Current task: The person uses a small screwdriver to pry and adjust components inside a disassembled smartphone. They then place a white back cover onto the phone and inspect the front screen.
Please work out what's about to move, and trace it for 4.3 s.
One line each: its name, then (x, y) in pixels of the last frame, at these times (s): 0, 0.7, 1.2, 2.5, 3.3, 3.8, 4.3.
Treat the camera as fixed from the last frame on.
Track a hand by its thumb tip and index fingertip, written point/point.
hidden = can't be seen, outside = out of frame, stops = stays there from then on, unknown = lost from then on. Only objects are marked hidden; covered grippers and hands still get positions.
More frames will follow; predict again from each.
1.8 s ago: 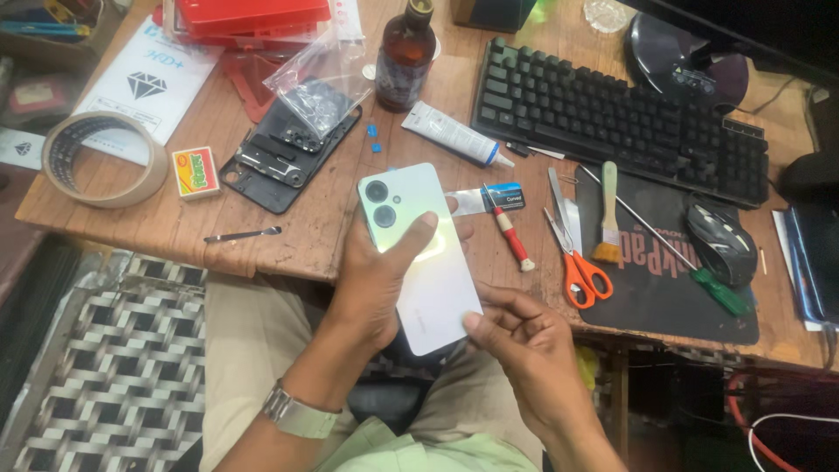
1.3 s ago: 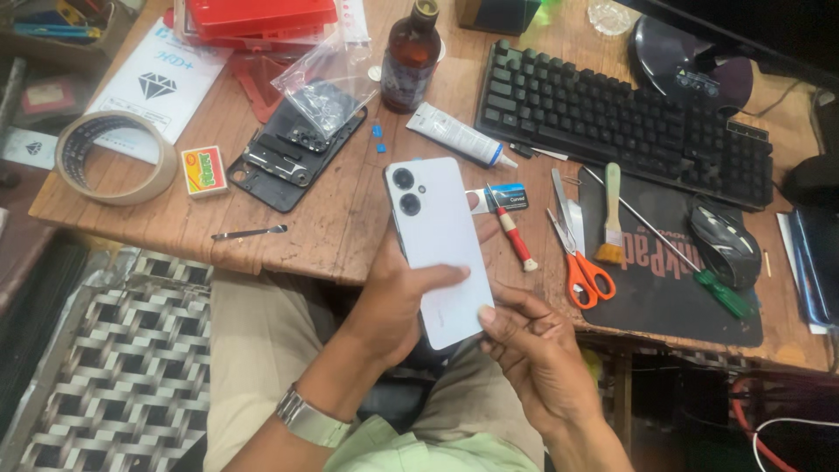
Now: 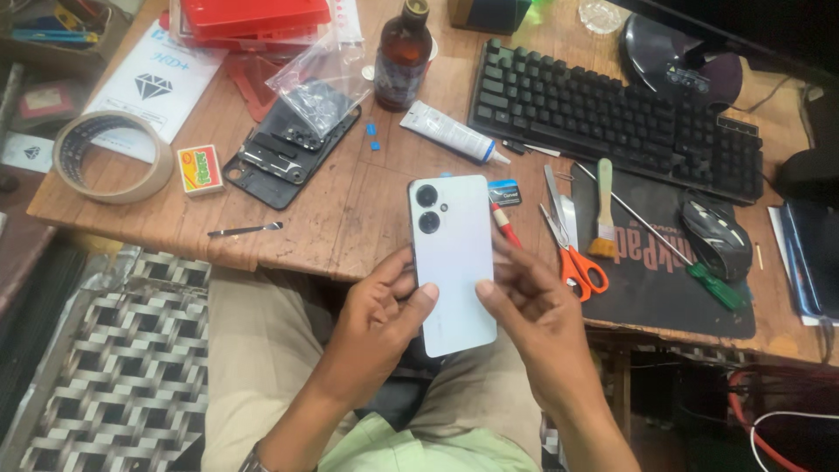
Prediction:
white smartphone with printed screen protector: (452, 265) (449, 252) (441, 273) (442, 276) (438, 289) (437, 289) (430, 271)
left hand: (437, 290)/(448, 248) (436, 271)/(432, 228) (431, 271)/(398, 200) (418, 240)/(402, 207) (442, 258)/(419, 208) (428, 262)/(416, 218) (431, 253)/(430, 229)
right hand: (483, 292)/(493, 245) (507, 293)/(452, 279) (476, 314)/(454, 298) (476, 324)/(461, 300) (470, 324)/(446, 307) (468, 328)/(446, 309) (457, 324)/(442, 302)

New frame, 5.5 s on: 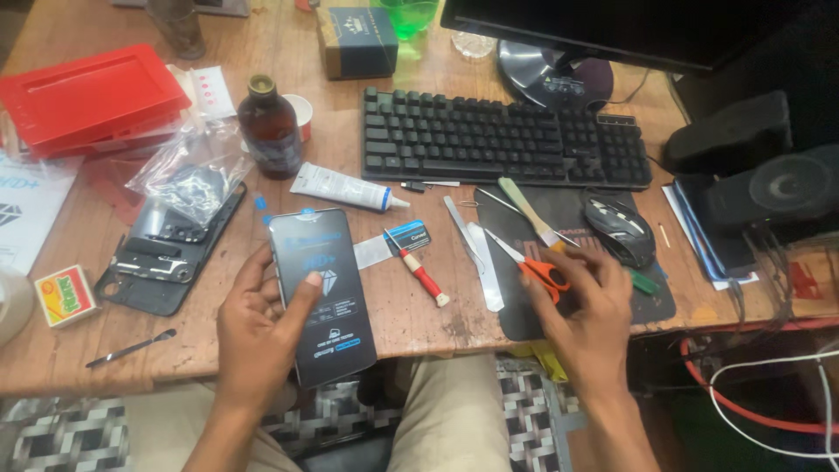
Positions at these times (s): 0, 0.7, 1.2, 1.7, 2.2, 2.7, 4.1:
white smartphone with printed screen protector: (323, 296) (329, 302) (323, 301) (342, 295) (331, 298) (329, 303) (319, 303)
small metal SIM ejector pin: hidden hidden (433, 215) (480, 197) (451, 229) (417, 266) (380, 253)
left hand: (315, 280)/(294, 236) (323, 280)/(309, 244) (318, 276)/(320, 258) (342, 291)/(333, 266) (327, 321)/(354, 277) (323, 322)/(351, 279) (321, 327)/(351, 285)
right hand: (528, 284)/(543, 256) (453, 216)/(442, 191) (449, 228)/(447, 221) (486, 202)/(482, 208) (458, 246)/(454, 242) (437, 270)/(432, 252) (412, 279)/(382, 269)

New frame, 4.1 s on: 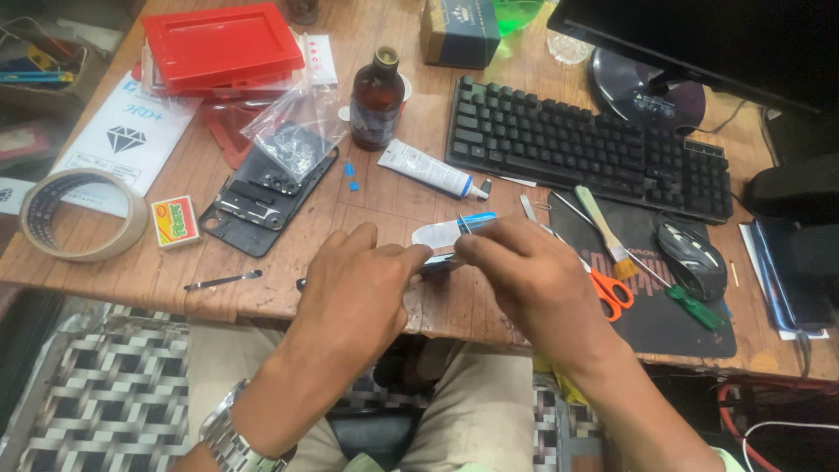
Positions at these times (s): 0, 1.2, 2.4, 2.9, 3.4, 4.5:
left hand: (388, 291)/(422, 258) (388, 291)/(418, 265) (372, 266)/(367, 226) (369, 267)/(353, 233) (367, 269)/(357, 237) (378, 290)/(348, 239)
right hand: (487, 263)/(463, 247) (473, 287)/(490, 232) (435, 297)/(429, 284) (421, 301)/(420, 281) (423, 304)/(423, 285) (433, 311)/(422, 289)

